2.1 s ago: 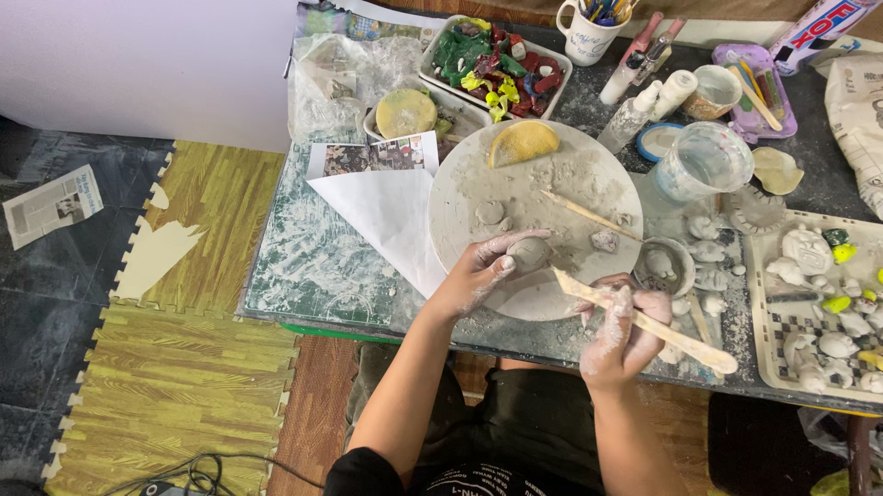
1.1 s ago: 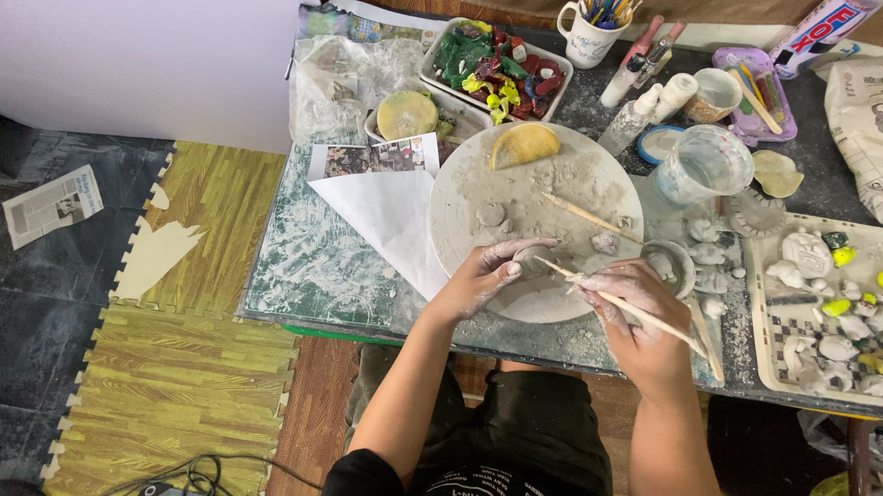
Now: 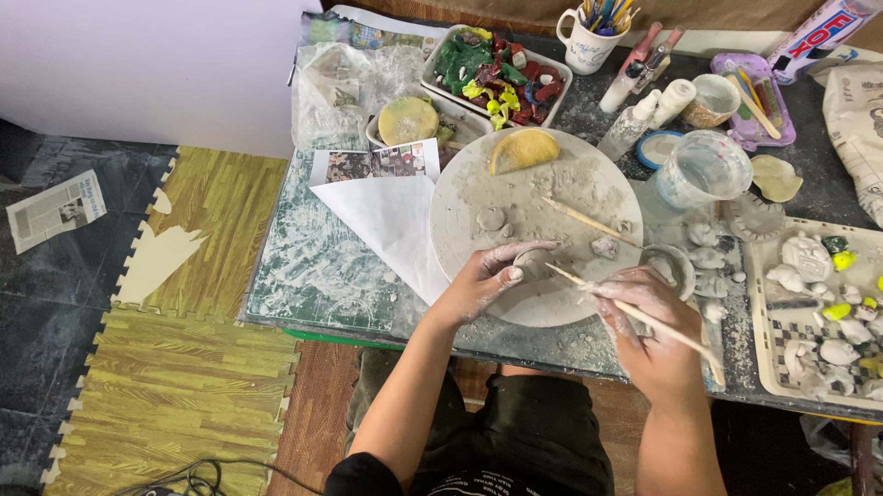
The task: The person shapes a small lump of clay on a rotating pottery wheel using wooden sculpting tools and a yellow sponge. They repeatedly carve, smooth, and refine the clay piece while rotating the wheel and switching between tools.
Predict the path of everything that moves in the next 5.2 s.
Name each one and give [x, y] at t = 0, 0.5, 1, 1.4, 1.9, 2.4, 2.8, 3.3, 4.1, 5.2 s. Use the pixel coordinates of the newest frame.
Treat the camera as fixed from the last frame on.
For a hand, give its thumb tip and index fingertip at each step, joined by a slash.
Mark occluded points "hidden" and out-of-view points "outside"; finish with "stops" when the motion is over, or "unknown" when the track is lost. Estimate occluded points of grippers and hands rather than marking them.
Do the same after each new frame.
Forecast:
flat-bladed wooden sculpting tool: [633, 311] [621, 321] [611, 318] [605, 324] [606, 321] [608, 322] [634, 313] [622, 304] [628, 297] [624, 309]
right hand: [604, 302]/[602, 289] [584, 303]/[594, 289] [577, 301]/[584, 286] [572, 307]/[576, 291] [575, 316]/[574, 297] [583, 322]/[578, 304] [598, 306]/[600, 295] [592, 296]/[596, 281] [603, 290]/[602, 274] [595, 290]/[603, 290]

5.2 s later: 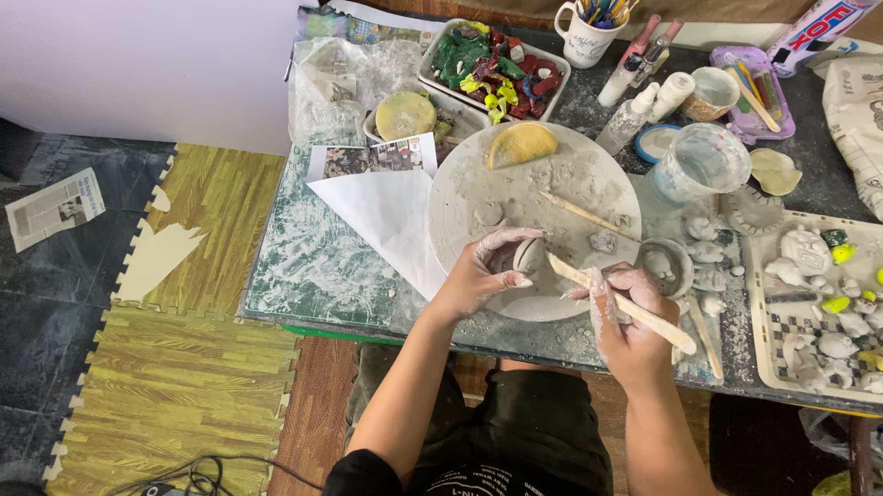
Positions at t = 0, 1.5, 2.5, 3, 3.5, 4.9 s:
flat-bladed wooden sculpting tool: [622, 303] [688, 286] [633, 255] [599, 259] [597, 262] [632, 264]
left hand: [529, 282]/[538, 233] [520, 274]/[529, 215] [527, 271]/[534, 225] [524, 270]/[537, 227] [491, 236]/[510, 226] [531, 283]/[505, 239]
right hand: [593, 284]/[601, 284] [676, 279]/[673, 268] [569, 296]/[603, 271] [535, 292]/[584, 279] [543, 283]/[581, 282] [566, 295]/[605, 276]

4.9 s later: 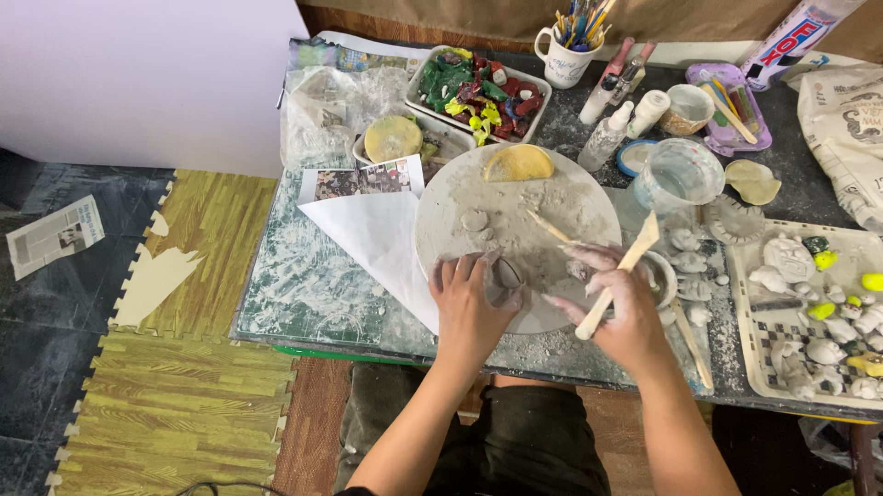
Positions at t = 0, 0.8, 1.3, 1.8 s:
flat-bladed wooden sculpting tool: [618, 276] [630, 249] [594, 231] [586, 238]
left hand: [521, 296]/[494, 254] [508, 296]/[473, 250] [470, 276]/[453, 245] [341, 254]/[361, 266]
right hand: [555, 308]/[593, 288] [625, 253]/[626, 239] [599, 250]/[596, 231] [682, 271]/[653, 277]

